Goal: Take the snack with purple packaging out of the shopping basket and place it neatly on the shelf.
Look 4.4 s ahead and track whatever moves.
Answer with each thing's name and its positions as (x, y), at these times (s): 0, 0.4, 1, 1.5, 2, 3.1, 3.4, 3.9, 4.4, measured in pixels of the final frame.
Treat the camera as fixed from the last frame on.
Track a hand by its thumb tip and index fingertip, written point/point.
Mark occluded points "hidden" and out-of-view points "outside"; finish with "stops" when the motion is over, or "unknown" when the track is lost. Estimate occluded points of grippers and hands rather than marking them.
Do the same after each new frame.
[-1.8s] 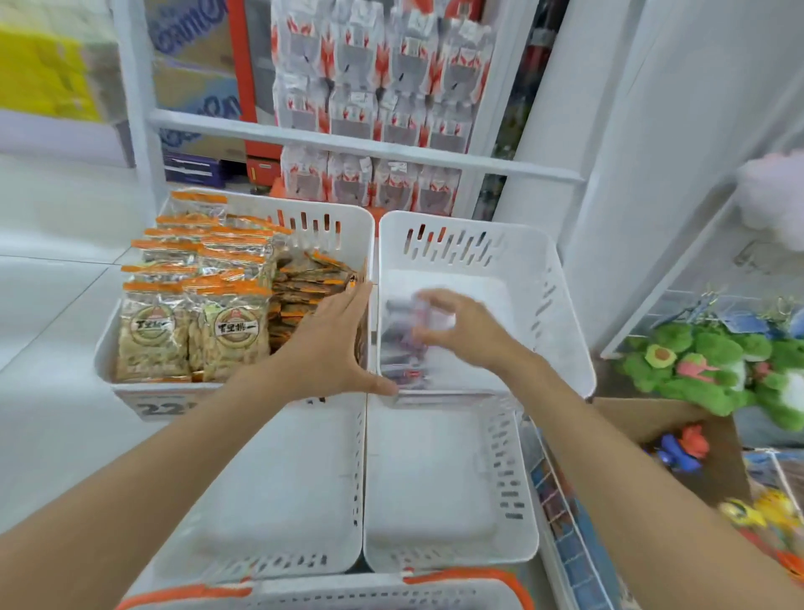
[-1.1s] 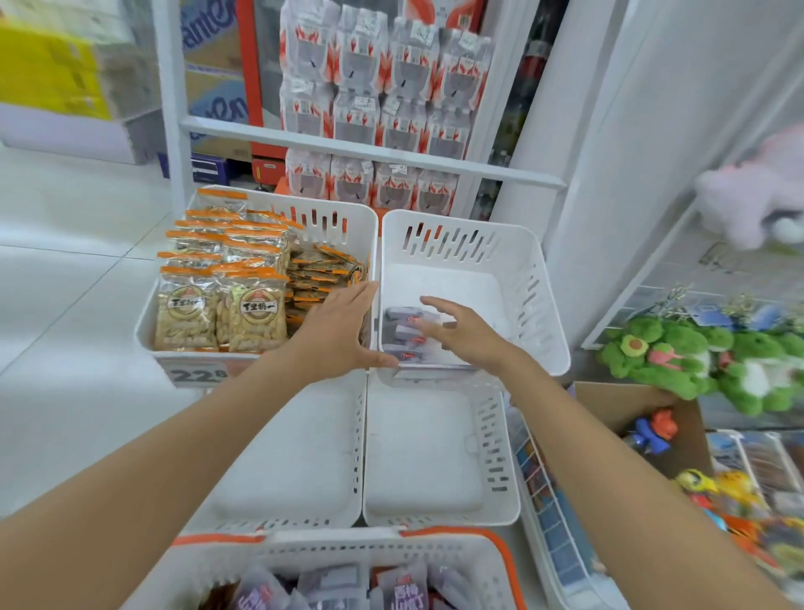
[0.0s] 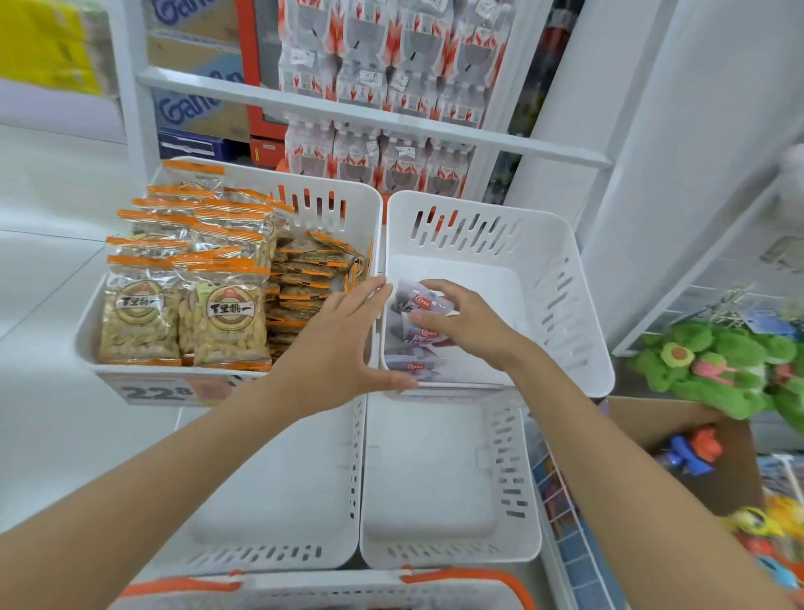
bunch of purple snack packets: (422, 311) (411, 322) stops
bunch of purple snack packets: hidden hidden hidden outside outside outside (438, 380) (419, 288) (415, 288)
left hand: (420, 381)/(391, 277) (421, 380)/(393, 277) (418, 378)/(388, 282) outside/(262, 589) outside outside/(330, 572) (427, 452)/(403, 314) (423, 355)/(379, 251) (423, 349)/(379, 251)
right hand: (411, 311)/(415, 287) (400, 330)/(406, 308) (423, 310)/(432, 283) outside outside outside/(333, 531) (432, 433)/(450, 344) (408, 297)/(423, 258) (413, 301)/(414, 269)

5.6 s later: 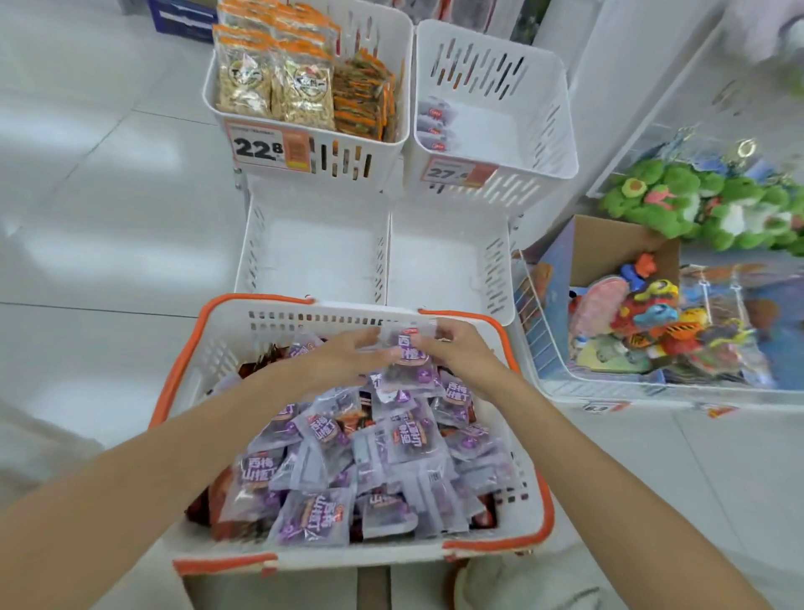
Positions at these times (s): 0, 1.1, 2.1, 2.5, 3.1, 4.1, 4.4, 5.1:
bunch of purple snack packets: (406, 351) (384, 314) (437, 83) (434, 89) (436, 81) stops
bunch of purple snack packets: hidden hidden hidden hidden hidden (378, 404) (375, 379) (272, 359)
left hand: (402, 360)/(392, 346) (388, 334)/(383, 318) (447, 123)/(415, 57) (446, 122)/(417, 50) (429, 110)/(411, 66) (322, 360)/(321, 345) (337, 356)/(326, 347) (237, 362)/(241, 345)
right hand: (410, 340)/(410, 337) (397, 307)/(394, 294) (436, 92)/(445, 60) (425, 93)/(438, 62) (453, 101)/(473, 68) (381, 414)/(389, 381) (378, 398)/(381, 383) (305, 376)/(324, 343)

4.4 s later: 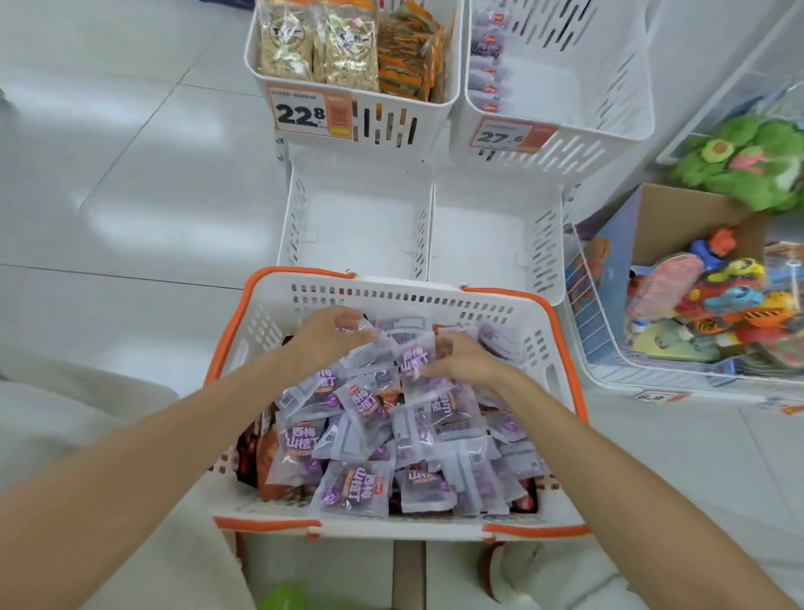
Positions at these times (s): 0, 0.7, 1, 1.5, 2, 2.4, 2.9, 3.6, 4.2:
bunch of purple snack packets: (416, 356) (317, 332) (324, 312) (466, 202) (558, 107) (525, 140) (529, 113) stops
bunch of purple snack packets: hidden hidden hidden hidden hidden hidden (466, 323) (369, 295) (347, 325)
left hand: (379, 332)/(367, 322) (281, 334)/(284, 318) (287, 311)/(290, 295) (464, 233)/(462, 154) (517, 127)/(511, 37) (518, 122)/(512, 33) (459, 212)/(454, 181) (366, 302)/(360, 294) (323, 302)/(320, 296)
right hand: (419, 376)/(421, 361) (346, 350)/(364, 318) (366, 310)/(364, 293) (473, 203)/(474, 155) (556, 110)/(556, 84) (530, 133)/(520, 122) (500, 239)/(495, 227) (404, 304)/(390, 304) (396, 320)/(393, 312)

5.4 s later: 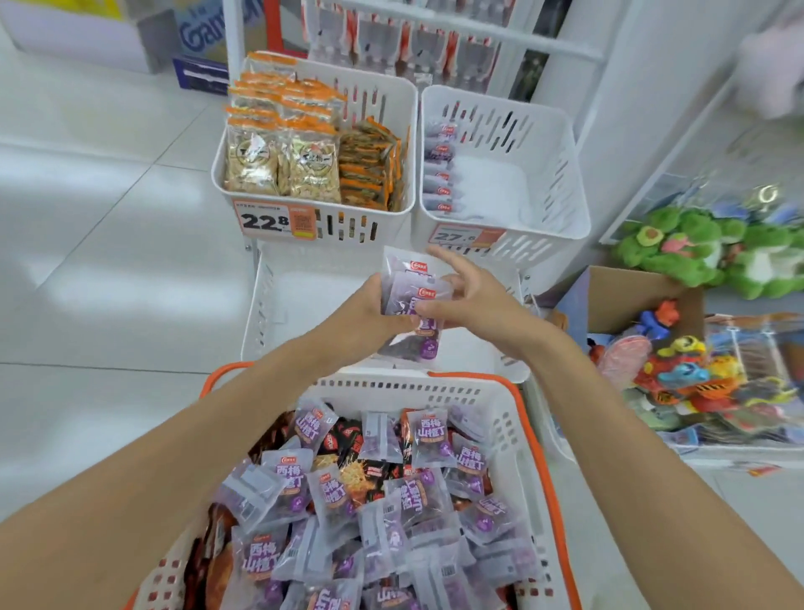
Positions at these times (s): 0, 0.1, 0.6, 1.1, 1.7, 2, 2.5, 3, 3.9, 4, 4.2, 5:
bunch of purple snack packets: (412, 303) (449, 262) (488, 206) (478, 204) stops
bunch of purple snack packets: (428, 435) (428, 435) hidden hidden (430, 437) (393, 425) (328, 442) (399, 386) (482, 182) (478, 182) stops
left hand: (413, 325)/(421, 300) (456, 274)/(459, 259) (478, 220)/(451, 162) (474, 225)/(454, 162) (357, 393)/(363, 371) (375, 423)/(359, 410) (342, 427)/(342, 432) (406, 417)/(391, 383) (461, 201)/(433, 126) (462, 200)/(433, 127) (466, 193)/(435, 126) (391, 326)/(387, 301)
right hand: (415, 311)/(419, 254) (449, 267)/(447, 226) (484, 213)/(485, 214) (477, 206)/(481, 187) (427, 426)/(429, 421) (399, 419)/(402, 416) (418, 505)/(432, 499) (396, 389)/(405, 365) (472, 191)/(476, 182) (471, 192)/(477, 181) (471, 187)/(475, 166) (427, 350)/(428, 331)

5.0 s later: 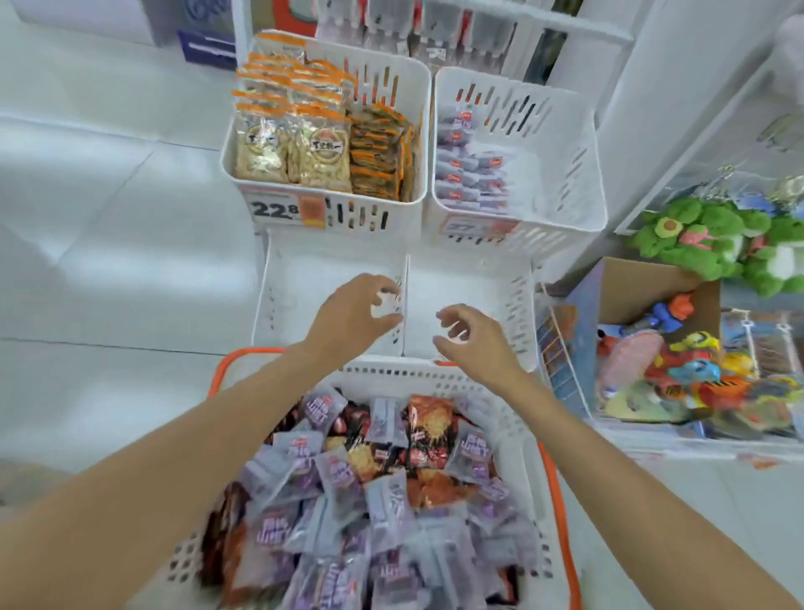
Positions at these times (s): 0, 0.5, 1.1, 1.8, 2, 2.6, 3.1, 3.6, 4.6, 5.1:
bunch of purple snack packets: hidden (363, 407) (289, 414) (339, 393) (393, 329) (534, 114) (491, 142) stops
left hand: (401, 317)/(397, 291) (297, 414)/(292, 382) (290, 426)/(284, 405) (352, 407)/(343, 379) (391, 364)/(375, 316) (469, 153)/(437, 92) (467, 151)/(439, 91) (442, 200)/(438, 176) (318, 449)/(326, 455) (308, 457)/(324, 456)
right hand: (436, 341)/(437, 322) (380, 402)/(379, 394) (352, 484)/(339, 453) (343, 366)/(342, 356) (393, 345)/(377, 297) (536, 121)/(542, 101) (475, 140)/(488, 124) (484, 210)/(498, 178) (377, 504)/(370, 469) (368, 529)/(363, 476)

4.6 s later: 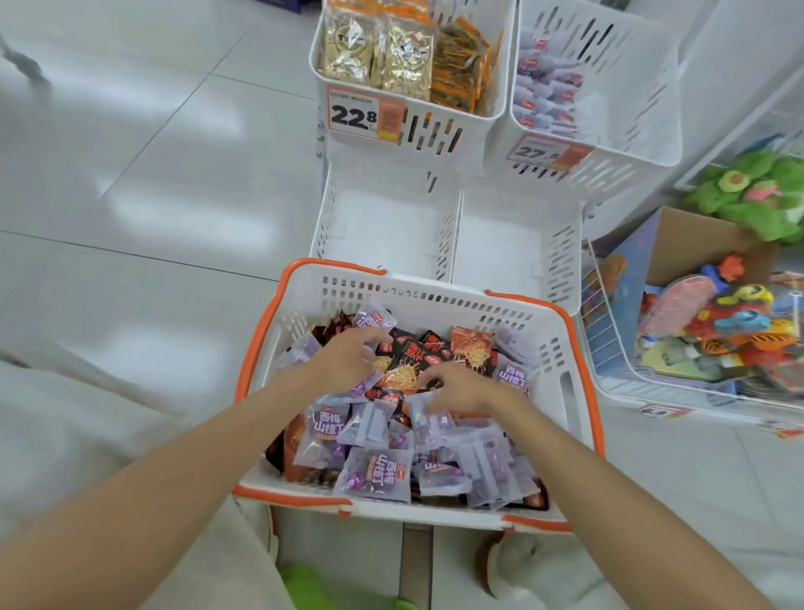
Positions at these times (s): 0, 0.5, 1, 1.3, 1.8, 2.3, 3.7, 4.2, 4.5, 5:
bunch of purple snack packets: (431, 418) (428, 419) (392, 339) (331, 310) (409, 289) (554, 156) (618, 135) (615, 142) (615, 142) hidden
left hand: (376, 353)/(384, 358) (366, 359)/(382, 358) (393, 362)/(392, 343) (344, 325)/(340, 310) (420, 318)/(409, 292) (546, 167)/(543, 175) (592, 153)/(579, 109) (594, 151)/(581, 103) (564, 179)/(564, 156) (399, 326)/(402, 313)
right hand: (423, 411)/(416, 384) (414, 431)/(407, 391) (402, 308)/(389, 338) (369, 449)/(367, 402) (425, 278)/(422, 270) (543, 177)/(545, 192) (592, 161)/(584, 150) (601, 146)/(596, 127) (594, 181)/(590, 165) (494, 373)/(492, 358)

